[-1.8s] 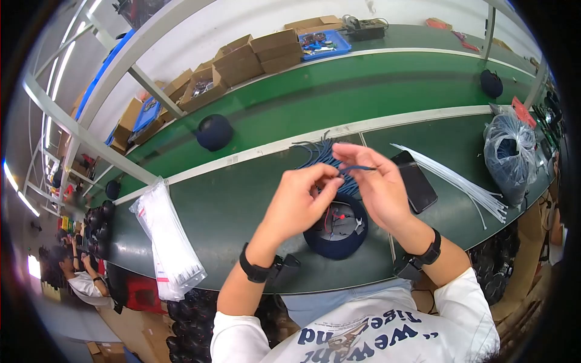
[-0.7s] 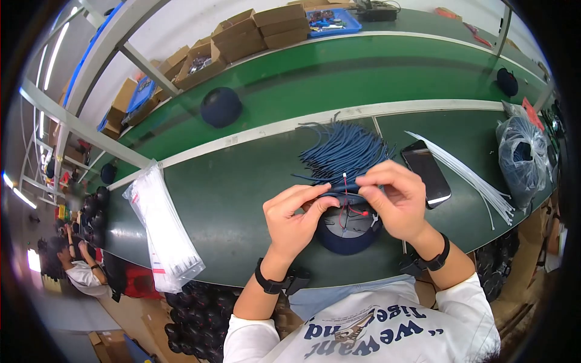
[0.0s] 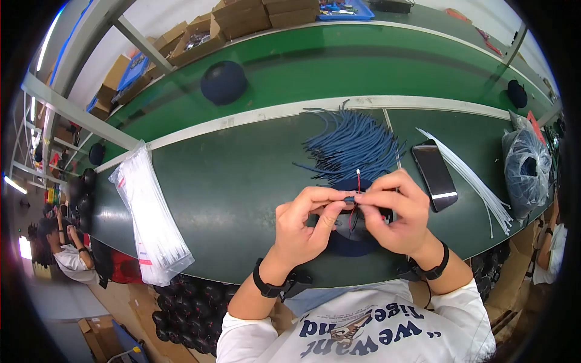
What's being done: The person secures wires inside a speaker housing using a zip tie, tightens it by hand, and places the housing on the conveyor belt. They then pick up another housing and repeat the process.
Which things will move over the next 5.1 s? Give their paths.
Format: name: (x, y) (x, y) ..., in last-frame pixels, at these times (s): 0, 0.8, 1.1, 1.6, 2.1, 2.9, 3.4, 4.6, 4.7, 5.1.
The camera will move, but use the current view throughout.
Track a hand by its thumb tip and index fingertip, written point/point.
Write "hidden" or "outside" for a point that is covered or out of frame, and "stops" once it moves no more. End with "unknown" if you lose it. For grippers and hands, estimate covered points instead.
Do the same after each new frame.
navy fabric speaker housing: (354, 225) (364, 214) (358, 203) (363, 205) (362, 203) (357, 198) (357, 197) (358, 195) (356, 194) (398, 197)
short blue cord: (350, 200) (366, 236) (365, 236) (379, 234) (366, 235) (365, 231) (369, 228) (375, 230) (371, 223) (397, 211)
left hand: (339, 201)/(339, 193) (349, 253)/(365, 205) (353, 240)/(363, 206) (355, 232)/(369, 212) (358, 234)/(369, 209) (355, 235)/(360, 198) (355, 236)/(358, 197) (356, 236)/(351, 193) (355, 236)/(347, 188) (366, 243)/(365, 151)
right hand: (362, 207)/(358, 197) (376, 243)/(375, 233) (372, 243)/(371, 234) (372, 237)/(371, 236) (370, 239)/(367, 235) (375, 237)/(368, 227) (374, 233)/(370, 224) (372, 237)/(370, 220) (383, 236)/(389, 202) (387, 242)/(397, 143)

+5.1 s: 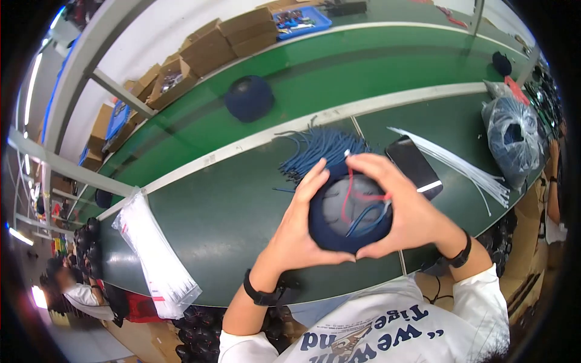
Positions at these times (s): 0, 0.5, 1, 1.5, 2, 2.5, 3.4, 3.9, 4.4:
navy fabric speaker housing: (350, 211) (385, 59) (398, 72) stops
navy fabric speaker housing: (249, 98) (258, 95) (242, 100) (234, 263) (276, 255) (301, 258) (302, 247) stops
white zip tie: hidden hidden hidden (416, 119) (461, 83) (356, 261) (386, 230) (378, 229) (377, 229)
left hand: (348, 252)/(322, 170) (277, 95)/(228, 78) (204, 104)/(230, 93) (182, 272)/(235, 234) (223, 258)/(275, 226) (258, 253)/(271, 227) (306, 222)/(307, 216) stops
right hand: (364, 249)/(352, 156) (367, 70)/(394, 42) (434, 149)/(437, 145) (439, 130)/(438, 126) (464, 113)/(460, 105) (331, 285)/(332, 225) (368, 234)/(364, 227) (363, 234)/(361, 228) (363, 234)/(360, 229)

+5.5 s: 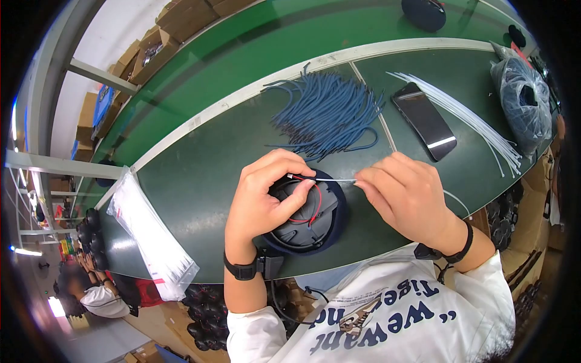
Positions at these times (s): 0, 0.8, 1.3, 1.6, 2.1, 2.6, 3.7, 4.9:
white zip tie: (377, 182) (358, 181) (342, 160) (343, 161) (321, 166) (329, 163) (331, 161) (327, 175)
left hand: (305, 184)/(306, 174) (307, 180)/(305, 171) (293, 171)/(291, 164) (293, 171)/(291, 164) (301, 172)/(301, 163) (301, 173)/(302, 165) (302, 177)/(302, 167) (309, 182)/(309, 170)
right hand: (366, 186)/(367, 179) (343, 183)/(344, 175) (359, 168)/(355, 163) (358, 167)/(354, 162) (333, 166)/(332, 162) (340, 167)/(341, 160) (346, 164)/(348, 161) (336, 175)/(334, 172)

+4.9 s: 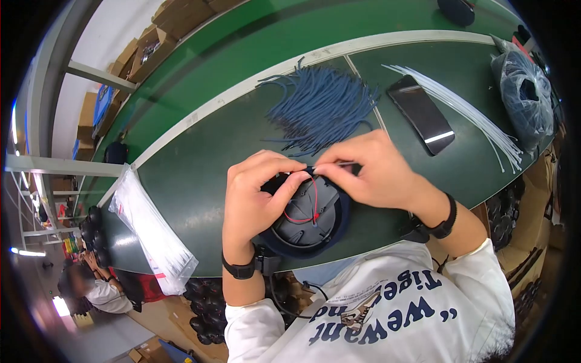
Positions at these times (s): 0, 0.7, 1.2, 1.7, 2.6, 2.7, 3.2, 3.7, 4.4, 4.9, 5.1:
navy fabric speaker housing: (304, 215) (302, 209) (282, 203) (282, 203) (282, 203) (282, 203) (282, 203) (282, 193) (297, 175) stops
white zip tie: (318, 169) (309, 161) (337, 168) (336, 175) (326, 221) (323, 226) (315, 224) (304, 223) (307, 213) (304, 216) (304, 217)
left hand: (301, 176)/(300, 164) (304, 178)/(292, 158) (342, 191)/(337, 187) (340, 189)/(339, 186) (292, 247)/(282, 229) (311, 243)/(302, 230) (310, 227)/(307, 227) (309, 235)/(225, 191) (304, 220)/(248, 150) (305, 223)/(252, 152) (304, 222)/(254, 155)
right hand: (326, 169)/(325, 166) (326, 159)/(317, 154) (342, 162)/(334, 167) (343, 174)/(336, 175) (336, 222)/(336, 216) (332, 228)/(331, 222) (345, 224)/(346, 220) (329, 225)/(317, 200) (319, 217)/(293, 135) (318, 218)/(285, 142) (319, 215)/(285, 146)

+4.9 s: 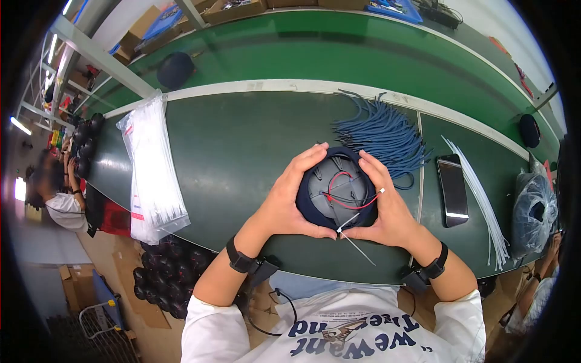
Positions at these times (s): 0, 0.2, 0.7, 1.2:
left hand: (333, 237)/(326, 151) (332, 235)/(329, 156) (337, 233)/(340, 155) (332, 235)/(328, 150)
right hand: (343, 237)/(358, 159) (344, 234)/(356, 163) (345, 234)/(351, 159) (353, 257)/(365, 234)

